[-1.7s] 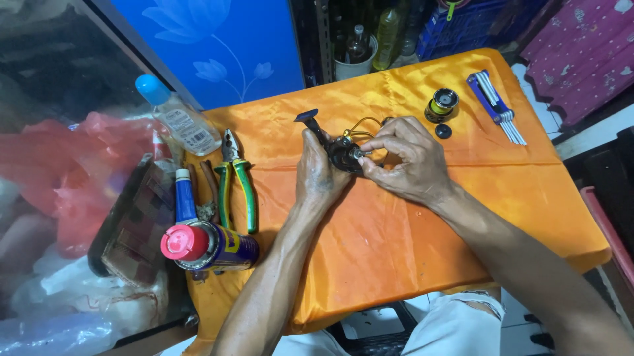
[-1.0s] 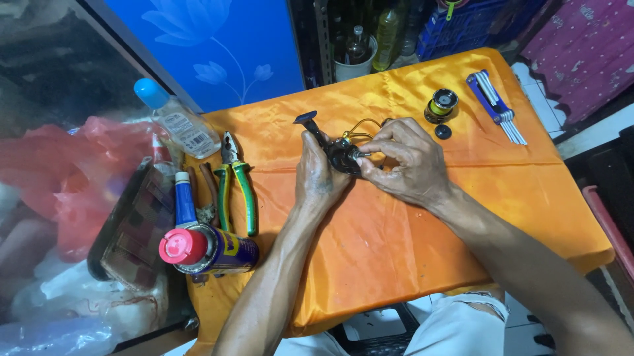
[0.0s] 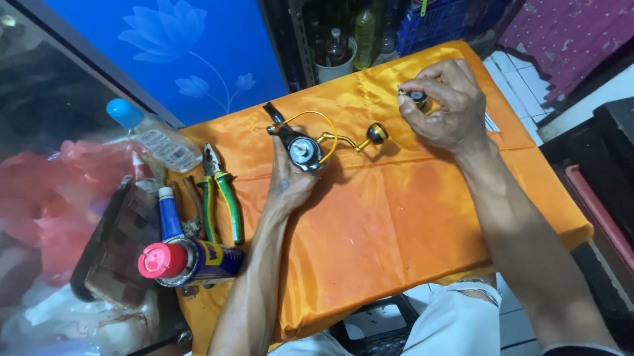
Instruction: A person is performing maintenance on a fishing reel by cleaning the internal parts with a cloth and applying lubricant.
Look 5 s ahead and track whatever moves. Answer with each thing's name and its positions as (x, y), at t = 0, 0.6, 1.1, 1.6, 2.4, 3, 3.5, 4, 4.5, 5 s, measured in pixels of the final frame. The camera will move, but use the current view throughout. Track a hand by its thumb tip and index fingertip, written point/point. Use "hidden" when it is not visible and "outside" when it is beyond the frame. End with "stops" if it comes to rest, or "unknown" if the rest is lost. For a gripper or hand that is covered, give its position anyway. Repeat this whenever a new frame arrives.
black and gold fishing reel: (302, 150) (293, 151) (304, 153) (331, 170) stops
small metal shaft bearing: (401, 92) (382, 132) (375, 131) stops
left hand: (327, 157)/(302, 132) (326, 160)/(293, 134) (349, 168)/(309, 127) (362, 192)/(325, 138) (362, 188)/(328, 137) stops
right hand: (402, 93)/(403, 87) (385, 138)/(378, 133) (393, 111)/(382, 97) (359, 158)/(356, 147) (339, 177)/(337, 162) stops

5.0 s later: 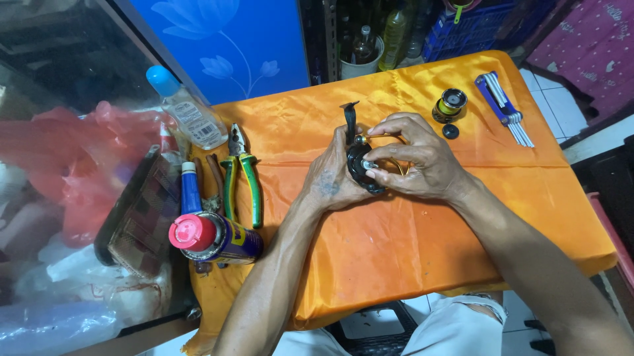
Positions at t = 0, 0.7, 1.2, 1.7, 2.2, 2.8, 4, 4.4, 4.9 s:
thin pale washer: (369, 165) (373, 165) (370, 164) (370, 165) (403, 158) (399, 132) (390, 136) stops
left hand: (388, 186)/(362, 133) (390, 184)/(363, 131) (390, 183)/(362, 131) (390, 182)/(363, 131) (388, 180)/(363, 132) (365, 173)/(359, 131) (376, 177)/(359, 135) (379, 178)/(357, 137) (381, 173)/(357, 134)
right hand: (367, 170)/(367, 158) (370, 172)/(373, 157) (370, 170)/(369, 156) (368, 171)/(370, 157) (401, 170)/(404, 151) (399, 137)/(398, 129) (376, 164)/(377, 153) stops

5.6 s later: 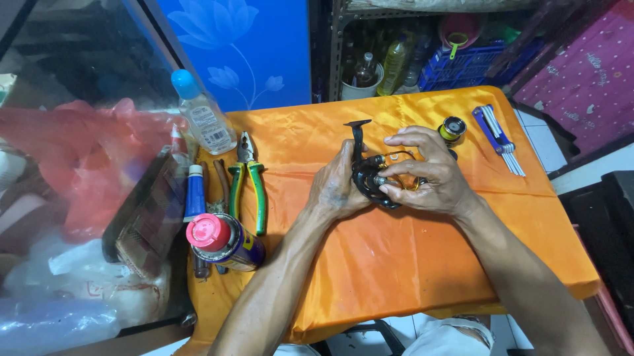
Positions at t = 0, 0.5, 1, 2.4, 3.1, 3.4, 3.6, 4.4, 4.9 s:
black and gold fishing reel: (369, 177) (369, 177) (369, 169) (372, 172) (370, 168) (371, 164) stops
left hand: (385, 193)/(365, 153) (388, 192)/(371, 150) (371, 186)/(357, 126) (378, 183)/(359, 120) (371, 181)/(358, 122) (368, 179)/(353, 126) (372, 178)/(353, 126) stops
right hand: (381, 185)/(383, 174) (383, 186)/(387, 174) (397, 171)/(399, 160) (385, 178)/(387, 164) (391, 169)/(391, 158) (396, 160)/(392, 150) (397, 160)/(392, 150) (399, 162)/(391, 150) (399, 163)/(396, 150)

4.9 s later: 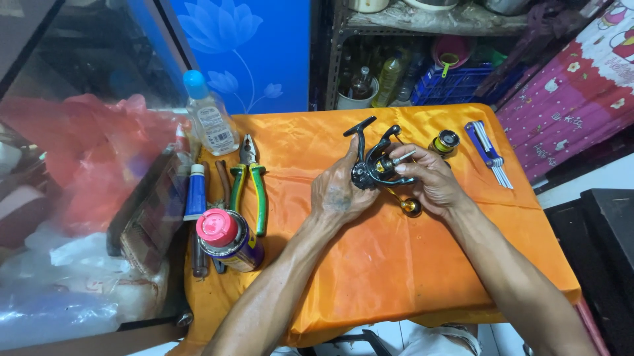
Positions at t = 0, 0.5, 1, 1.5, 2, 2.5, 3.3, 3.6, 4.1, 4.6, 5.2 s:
black and gold fishing reel: (371, 170) (371, 171) (371, 174) (369, 175) (371, 178) (370, 174) (373, 173) (372, 172) (370, 174) (377, 180) (380, 183)
left hand: (375, 184)/(356, 136) (376, 185)/(357, 136) (371, 185)/(360, 132) (378, 186)/(363, 135) (391, 194)/(369, 148) (377, 197)/(360, 140) (375, 171)/(369, 158) (375, 181)/(367, 150) (382, 191)/(368, 157) (399, 203)/(375, 159) (392, 183)/(387, 170)
right hand: (397, 172)/(395, 159) (395, 169)/(394, 159) (398, 177)/(394, 164) (390, 177)/(384, 161) (384, 174)/(377, 160) (385, 172)/(378, 160) (386, 169)/(379, 162) (392, 161)/(387, 156) (379, 186)/(389, 172) (401, 179)/(413, 185) (410, 182)/(423, 192)

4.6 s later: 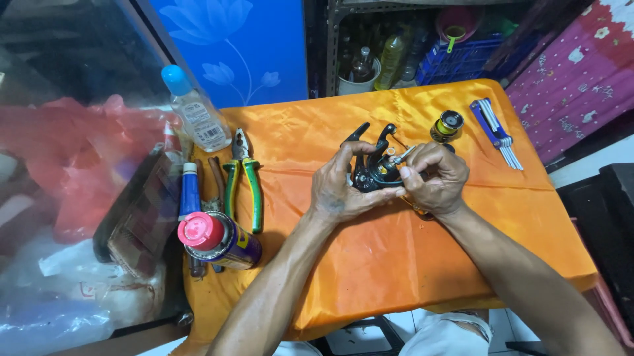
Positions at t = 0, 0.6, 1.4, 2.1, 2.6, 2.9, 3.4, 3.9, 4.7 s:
black and gold fishing reel: (374, 170) (377, 174) (356, 161) (363, 163) (367, 163) stops
left hand: (398, 194)/(370, 149) (389, 173)/(386, 159) (381, 170)/(357, 146) (384, 170)/(362, 146) (388, 168)/(368, 144) (386, 170)/(367, 144) (388, 171)/(367, 147) (389, 175)/(367, 150) (388, 180)/(369, 153)
right hand: (400, 168)/(413, 174) (409, 172)/(423, 181) (372, 220)/(384, 208) (381, 219)/(384, 206) (384, 220)/(382, 202) (385, 218)/(380, 200) (378, 216)/(378, 197) (381, 219)/(382, 196) (392, 220)/(388, 194)

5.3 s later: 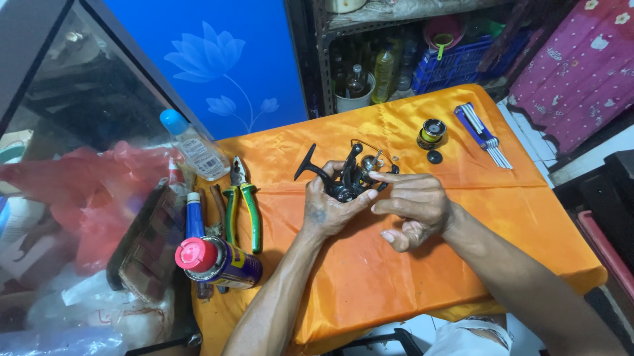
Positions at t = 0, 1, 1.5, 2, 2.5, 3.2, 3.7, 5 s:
black and gold fishing reel: (350, 181) (347, 178) (333, 175) (340, 181) (338, 182) (339, 182) (331, 175) (345, 184)
left hand: (378, 191)/(357, 167) (369, 185)/(351, 164) (324, 169)/(335, 159) (332, 178)/(345, 166) (331, 176)/(347, 162) (336, 178)/(349, 165) (336, 173)/(334, 157) (368, 192)/(347, 168)
right hand: (379, 234)/(372, 213) (375, 237)/(374, 213) (372, 219)/(379, 207) (393, 185)/(386, 176) (391, 223)/(356, 175) (384, 222)/(354, 174) (385, 207)/(379, 173) (361, 198)/(360, 172)

